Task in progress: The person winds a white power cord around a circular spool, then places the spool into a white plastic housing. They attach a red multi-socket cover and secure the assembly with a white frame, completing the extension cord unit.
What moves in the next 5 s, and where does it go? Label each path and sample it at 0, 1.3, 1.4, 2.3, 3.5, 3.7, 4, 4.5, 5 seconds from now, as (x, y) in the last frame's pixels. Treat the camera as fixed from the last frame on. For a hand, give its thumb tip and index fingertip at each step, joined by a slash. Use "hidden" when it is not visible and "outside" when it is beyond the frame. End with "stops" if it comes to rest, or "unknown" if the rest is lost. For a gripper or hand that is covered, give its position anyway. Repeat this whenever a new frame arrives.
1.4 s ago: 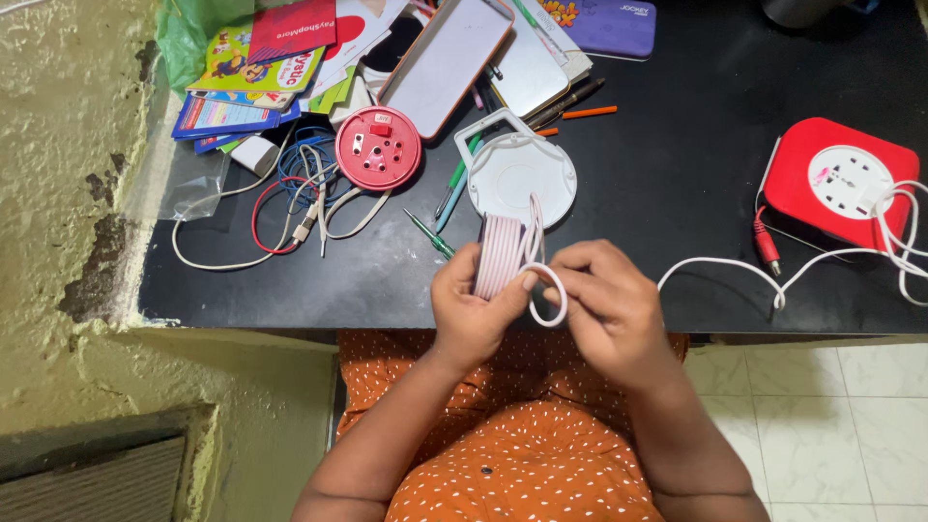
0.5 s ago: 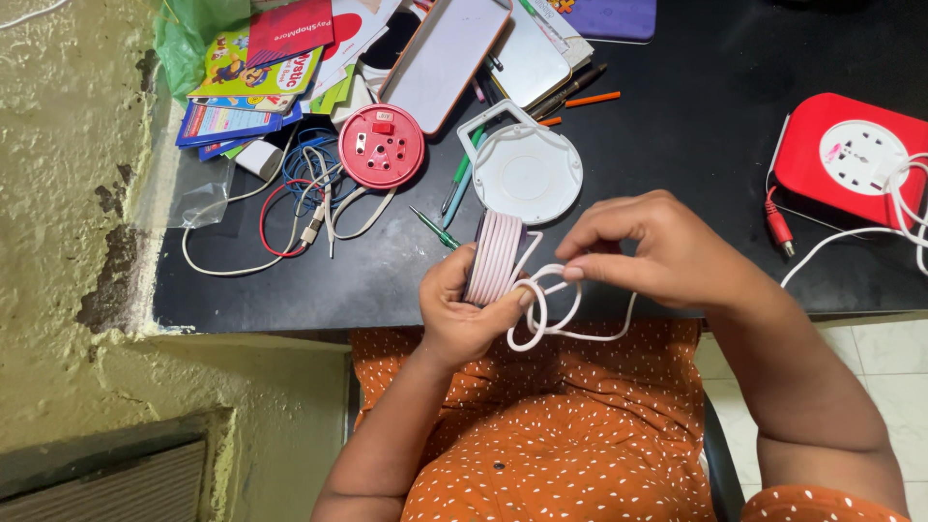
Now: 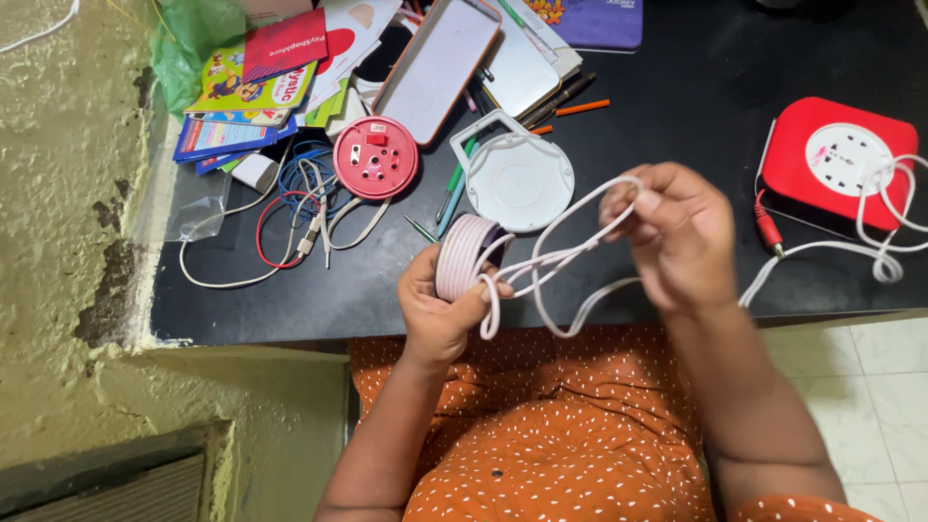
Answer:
round spool wound with white cord: (471, 257) (471, 240) (471, 240) (462, 225) (417, 209) (425, 205) (256, 239) (283, 204) (351, 197)
white power cord: (566, 257) (521, 291) (528, 290) (514, 261) (491, 278) (491, 280) (501, 163) (506, 230) (491, 215)
left hand: (488, 287)/(477, 257) (481, 264)/(471, 228) (476, 259)/(468, 227) (464, 242)/(457, 208) (416, 226)/(410, 198) (423, 228)/(415, 200) (218, 246)/(243, 268) (233, 222)/(260, 212) (327, 220)/(327, 189)
right hand: (644, 195)/(635, 198) (532, 278)/(535, 254) (551, 260)/(577, 263) (521, 252)/(536, 225) (521, 248)/(481, 230) (538, 248)/(502, 232) unknown

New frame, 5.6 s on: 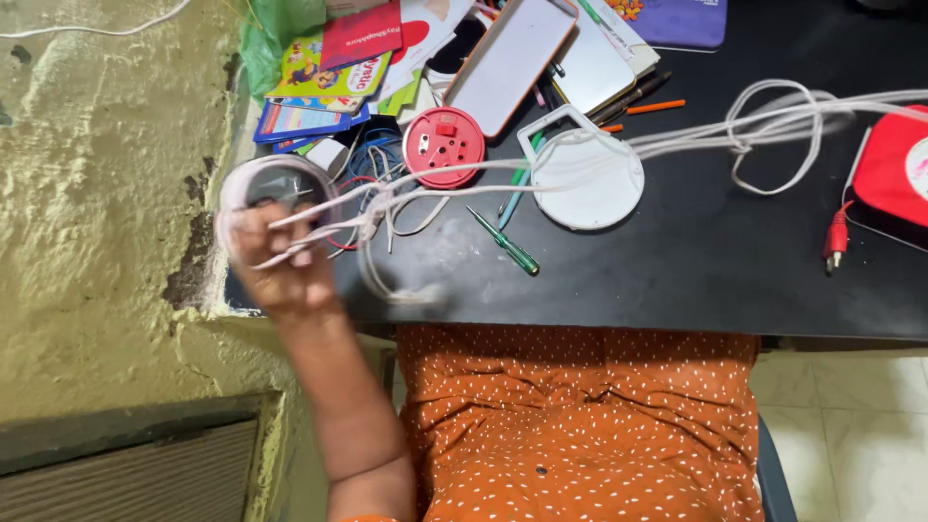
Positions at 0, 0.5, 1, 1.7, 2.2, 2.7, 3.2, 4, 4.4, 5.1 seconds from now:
round spool wound with white cord: (276, 204) (363, 171) (394, 170) (474, 182) (431, 175) (487, 204) (444, 176) (451, 191) (498, 206) (514, 209)
white power cord: (594, 157) (553, 246) (549, 252) (619, 224) (616, 227) (713, 220) (703, 211) (618, 217) (711, 207) (711, 213)
left hand: (255, 216)/(271, 225) (340, 189)/(336, 158) (384, 201)/(375, 157) (488, 211)/(468, 167) (448, 202)/(427, 176) (519, 237)/(497, 209) (481, 169)/(462, 165) (476, 184)/(467, 181) (522, 216)/(518, 193) (543, 223)/(532, 207)

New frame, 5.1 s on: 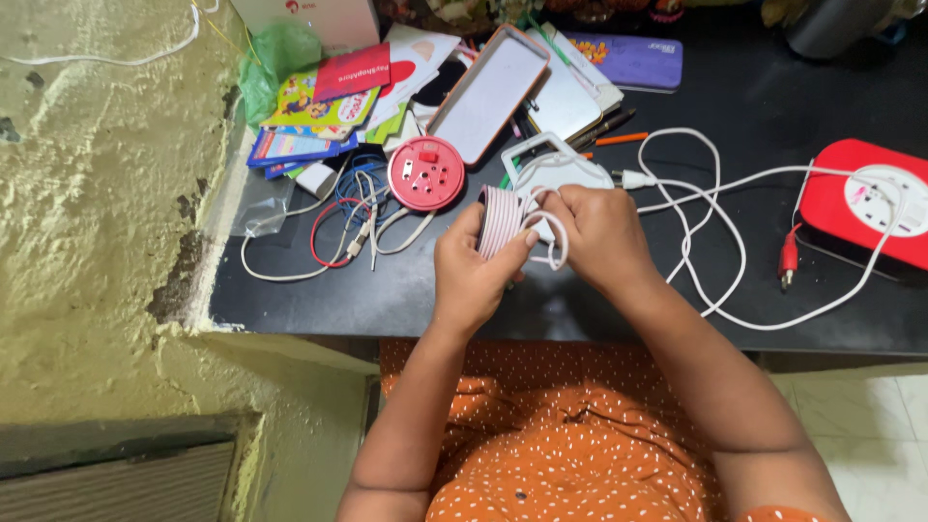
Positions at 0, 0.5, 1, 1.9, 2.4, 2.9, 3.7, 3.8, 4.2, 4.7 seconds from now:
round spool wound with white cord: (503, 222) (486, 225) (482, 223) (495, 221) (506, 229) (482, 230) (485, 187) (427, 135) (393, 58) (479, 101)
white power cord: (682, 225) (680, 237) (682, 233) (604, 217) (599, 232) (595, 256) (652, 242) (602, 254) (605, 235) (614, 224)
left hand: (530, 234)/(520, 221) (480, 225)/(487, 202) (474, 213)/(477, 202) (519, 224)/(507, 219) (520, 229)/(514, 224) (488, 220)/(484, 213) (505, 194)/(494, 179) (459, 141)/(443, 128) (444, 76)/(414, 70) (516, 116)/(489, 98)
right hand: (538, 190)/(556, 220) (537, 199)/(568, 218) (546, 250)/(551, 235) (645, 167)/(636, 172) (622, 172)/(638, 159) (612, 268)/(590, 251) (817, 216)/(781, 228) (709, 288)/(690, 248) (800, 362)/(774, 344) (793, 194)/(753, 198)

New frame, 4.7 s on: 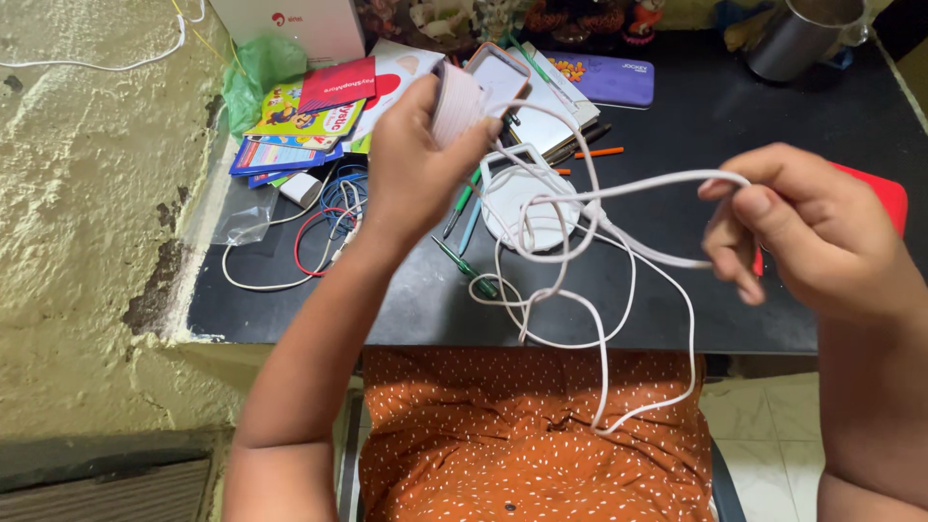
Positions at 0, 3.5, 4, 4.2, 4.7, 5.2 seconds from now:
round spool wound with white cord: (460, 107) (370, 151) (294, 168) (270, 165) (180, 172) (149, 190)
white power cord: (592, 225) (541, 259) (679, 153) (659, 218) (636, 110) (596, 280)
left hand: (496, 122)/(469, 105) (395, 146)/(380, 140) (308, 155)/(299, 154) (277, 148)/(270, 149) (178, 153)/(175, 165) (152, 166)/(146, 165)
right hand: (757, 193)/(720, 198) (520, 266)/(527, 230) unknown

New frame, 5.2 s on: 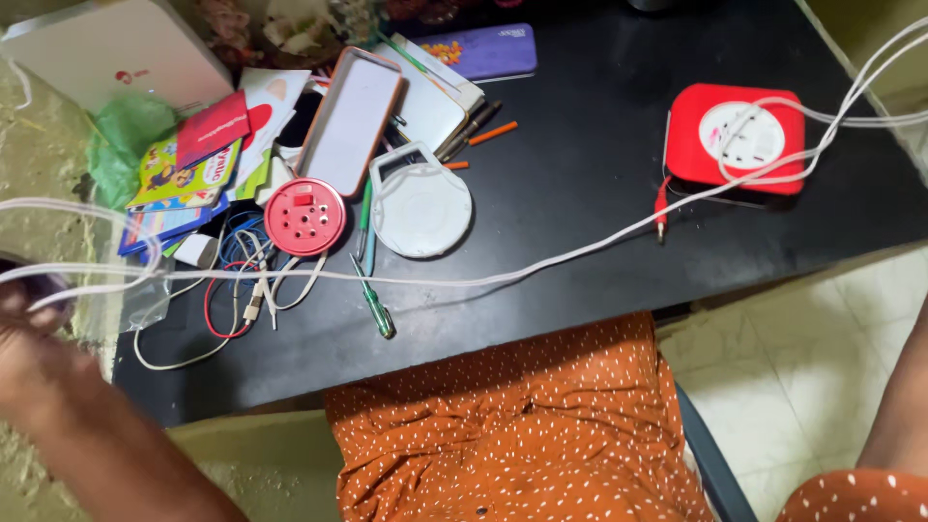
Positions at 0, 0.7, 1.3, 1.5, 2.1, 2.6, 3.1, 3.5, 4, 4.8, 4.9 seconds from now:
round spool wound with white cord: (26, 294) (322, 40) (325, 65) (315, 71) (302, 50) (273, 42) (265, 36) (298, 70) (295, 57) (299, 59) (285, 60)
white power cord: (522, 271) (425, 165) (433, 153) (406, 170) (398, 173) (406, 147) (372, 182) (366, 131) (357, 186) (370, 206) (367, 210)
left hand: (20, 268)/(15, 269) (389, 91)/(354, 54) (301, 44)/(336, 45) (299, 47)/(338, 67) (215, 27)/(252, 53) (226, 21)/(276, 30) (231, 21)/(285, 29) (276, 80)/(323, 95) (264, 61)/(313, 75) (227, 36)/(255, 62) (215, 40)/(250, 62)
right hand: (802, 114)/(824, 94) (398, 62)/outside (374, 36)/(367, 5) (366, 29)/outside (376, 70)/outside (368, 86)/(348, 13) (398, 167)/(405, 163) (371, 72)/(368, 24) (404, 70)/outside (352, 82)/(344, 52) (345, 109)/(339, 81)

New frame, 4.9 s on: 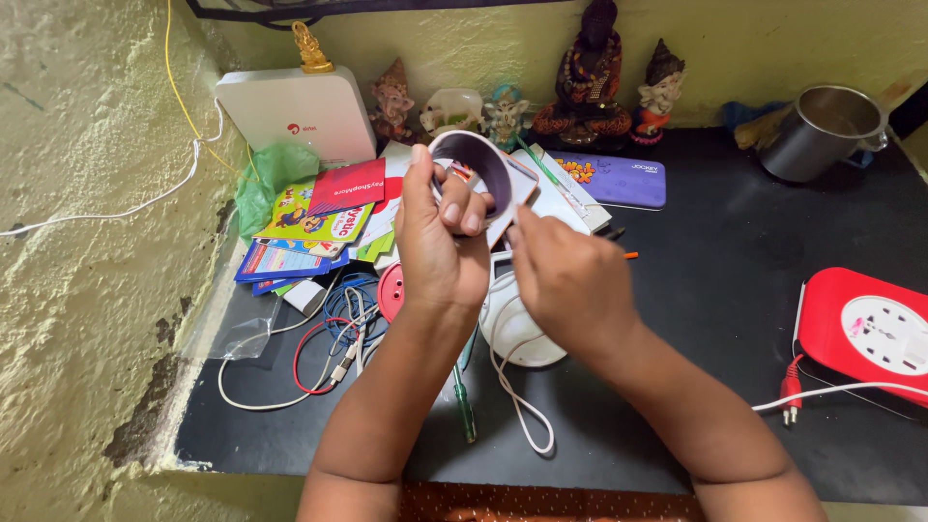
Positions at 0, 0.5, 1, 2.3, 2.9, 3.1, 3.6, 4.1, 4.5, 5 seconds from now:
round spool wound with white cord: (468, 181) (485, 165) (545, 189) (538, 213) (522, 208) (508, 197) (319, 150) (325, 147) outside (309, 189)
white power cord: (508, 341) (517, 363) (594, 347) (616, 344) (612, 350) (613, 360) (520, 211) (516, 327) (524, 228) (507, 323)
left hand: (414, 153)/(437, 177) (498, 177)/(503, 172) (565, 226)/(551, 204) (519, 220)/(541, 211) (491, 170)/(508, 200) (448, 158)/(480, 191) (225, 137)/(265, 152) (216, 146)/(259, 162) outside (222, 220)/(282, 220)
right hand: (513, 239)/(516, 214) (520, 261)/(534, 268) (574, 268)/(586, 262) (598, 183)/(588, 164) (569, 184)/(559, 163) (556, 194)/(548, 183) (527, 227)/(533, 216) (488, 353)/(505, 346) (566, 249)/(554, 251) (569, 268)/(558, 171)

